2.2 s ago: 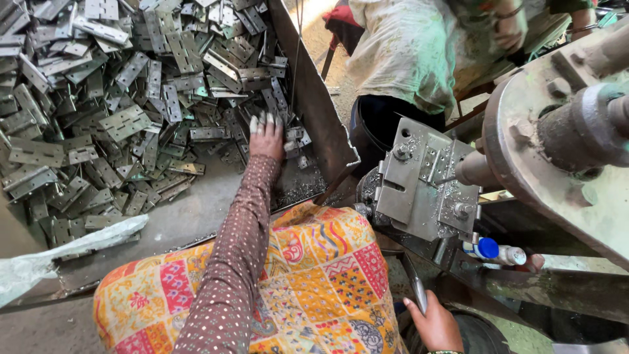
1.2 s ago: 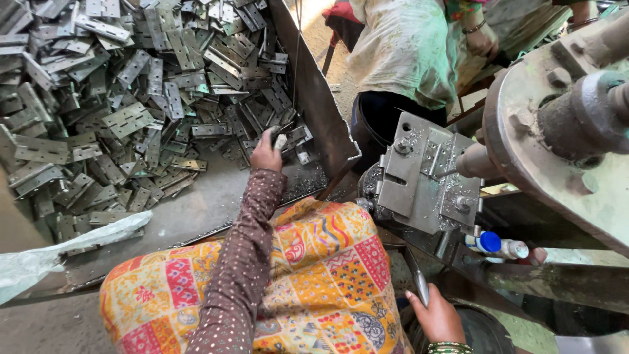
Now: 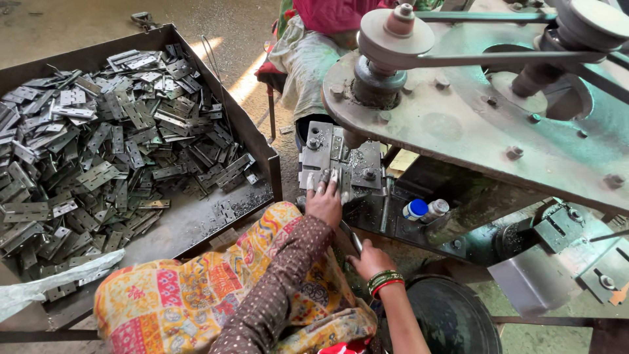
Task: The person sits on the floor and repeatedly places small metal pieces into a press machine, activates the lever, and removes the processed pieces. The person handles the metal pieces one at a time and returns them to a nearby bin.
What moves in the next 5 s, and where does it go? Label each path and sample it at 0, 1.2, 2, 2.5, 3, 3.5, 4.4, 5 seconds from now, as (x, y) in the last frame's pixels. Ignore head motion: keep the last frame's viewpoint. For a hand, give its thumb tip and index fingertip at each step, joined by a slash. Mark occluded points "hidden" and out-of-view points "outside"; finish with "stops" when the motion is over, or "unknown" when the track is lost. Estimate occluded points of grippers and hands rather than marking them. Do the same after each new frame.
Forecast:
metal press lever handle: (356, 242) (351, 251) (354, 247) (352, 256) (355, 241) (352, 253) (354, 243) (353, 241)
steel hinge: (334, 179) (334, 160) (335, 148) (334, 154) (335, 149) (335, 148) (334, 165) (332, 173)
left hand: (336, 199)/(336, 190) (335, 182)/(334, 177) (337, 176)/(335, 175) (335, 174)/(334, 173) (336, 174)/(332, 174) (335, 170)/(332, 170) (335, 180)/(333, 174) (334, 194)/(332, 190)
right hand: (350, 257)/(367, 250) (347, 260)/(361, 260) (346, 265)/(360, 268) (349, 267)/(358, 263) (351, 257)/(365, 253) (348, 263)/(360, 255) (356, 242)/(372, 233) (357, 245)/(368, 237)

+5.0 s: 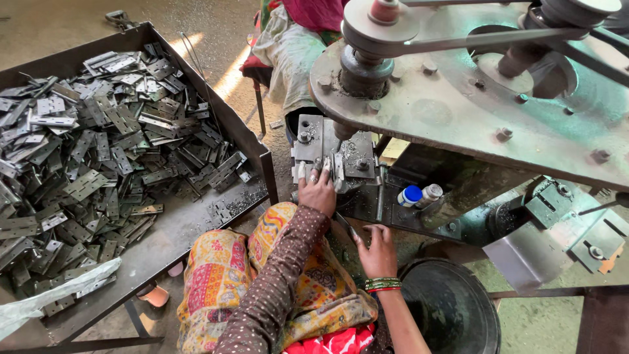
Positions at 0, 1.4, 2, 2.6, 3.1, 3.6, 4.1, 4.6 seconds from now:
metal press lever handle: (353, 234) (351, 248) (352, 251) (360, 251) (362, 247) (365, 246) (366, 245) (361, 245)
steel hinge: (327, 167) (326, 154) (328, 150) (331, 134) (330, 140) stops
left hand: (331, 188)/(329, 184) (330, 179)/(329, 181) (335, 180)/(331, 181) (338, 171)/(336, 170) (227, 182)/(214, 171) (218, 179)/(218, 176) (217, 177)/(216, 176) (220, 179)/(214, 173)
right hand: (357, 237)/(367, 228) (348, 263)/(360, 250) (349, 262)/(361, 259) (354, 262)/(365, 259) (355, 257)/(372, 253) stops

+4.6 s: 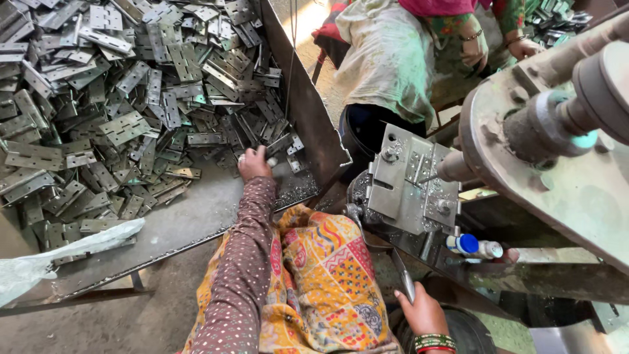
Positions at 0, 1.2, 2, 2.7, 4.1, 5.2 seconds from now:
metal press lever handle: (407, 284) (411, 280) (406, 285) (401, 281) (389, 286) (400, 276)
steel hinge: (278, 146) (413, 220) (416, 194) (412, 192) (414, 187) (411, 175)
left hand: (269, 159)/(265, 151) (408, 244)/(408, 229) (407, 214)/(405, 208) (406, 216)/(402, 213) (406, 210)/(403, 208) (405, 196)/(400, 199)
right hand: (398, 292)/(414, 291) (403, 295)/(421, 293) (401, 300)/(414, 299) (395, 294)/(408, 292) (386, 293)/(398, 286) (394, 289)/(407, 287)

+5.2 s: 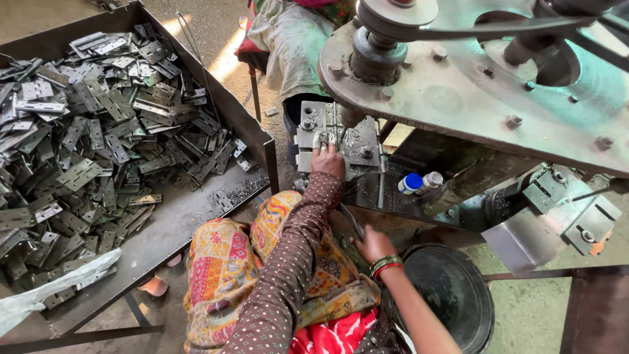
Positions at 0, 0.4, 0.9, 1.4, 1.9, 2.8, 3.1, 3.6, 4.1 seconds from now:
metal press lever handle: (357, 228) (356, 231) (352, 243) (358, 228) (355, 241) (357, 217) (360, 219) stops
steel hinge: (332, 138) (333, 140) (330, 143) (335, 124) (336, 133) (350, 173) (336, 148) (338, 166) (334, 141)
left hand: (336, 157)/(334, 162) (334, 164)/(333, 167) (333, 170)/(332, 172) (335, 153)/(332, 154) (333, 154)/(332, 156) (341, 180)/(343, 173) (341, 165)/(338, 153) (351, 189)/(336, 175) (337, 162)/(336, 162)
right hand: (354, 241)/(366, 235) (354, 244)/(367, 242) (350, 254)/(361, 245) (352, 246)/(364, 245) (352, 250)/(362, 245) (363, 217)/(375, 208) (362, 221)/(374, 212) (363, 223)/(373, 213) (358, 228)/(371, 219)

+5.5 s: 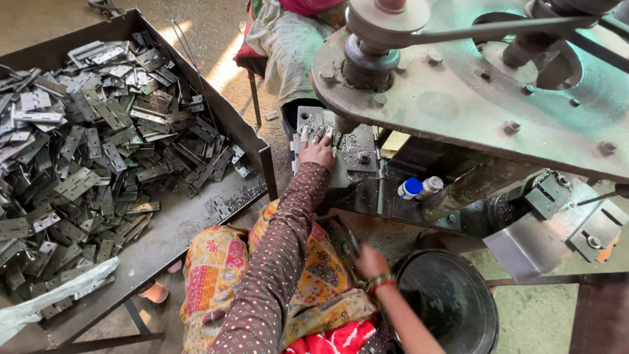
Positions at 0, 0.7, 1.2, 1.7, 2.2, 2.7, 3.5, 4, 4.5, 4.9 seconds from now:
metal press lever handle: (353, 241) (361, 227) (344, 229) (361, 233) (373, 241) (361, 232) (366, 253) stops
steel hinge: hidden hidden hidden hidden hidden (183, 174) (345, 227) (343, 230) stops
left hand: (329, 153)/(329, 155) (325, 218)/(330, 209) (322, 245)/(319, 231) (206, 182)/(178, 178) (187, 173)/(167, 159) (180, 181)/(169, 171) (331, 229)/(327, 214) (329, 233)/(330, 224) (330, 235)/(330, 227) (336, 240)/(336, 227)
right hand: (353, 252)/(363, 245) (364, 218)/(363, 207) (352, 238)/(352, 231) (357, 239)/(370, 229) (368, 243)/(379, 235) (356, 235)/(367, 227) (362, 233)/(361, 221) (359, 235)/(357, 227) stops

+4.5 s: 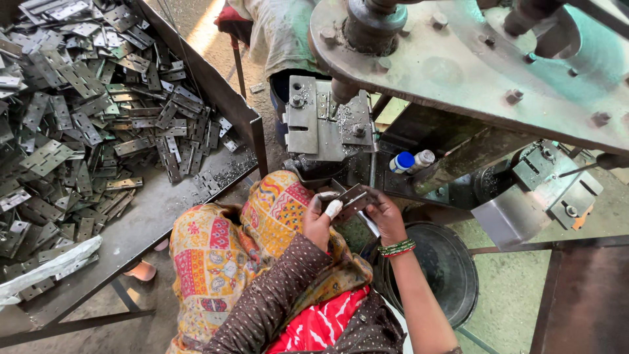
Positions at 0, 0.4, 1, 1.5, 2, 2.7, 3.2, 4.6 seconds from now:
metal press lever handle: (371, 225) (371, 225) (371, 225) (371, 225) (371, 225) (358, 204) (355, 203) (350, 218)
steel hinge: (351, 202) (352, 203) (354, 205) (355, 203) (363, 193) (331, 138) (328, 123) (327, 107)
left hand: (338, 206)/(337, 197) (345, 210)/(344, 197) (351, 216)/(348, 199) (353, 211)/(349, 194) (355, 211)/(362, 204) (333, 159)/(332, 152) (334, 142)/(331, 139) (334, 133)/(328, 132)
right hand: (367, 206)/(364, 193) (365, 202)/(362, 198) (369, 205)/(363, 200) (371, 197)/(366, 197) (379, 191)/(367, 194) (353, 208)/(363, 195) (356, 218)/(365, 209) (347, 228)/(357, 221)

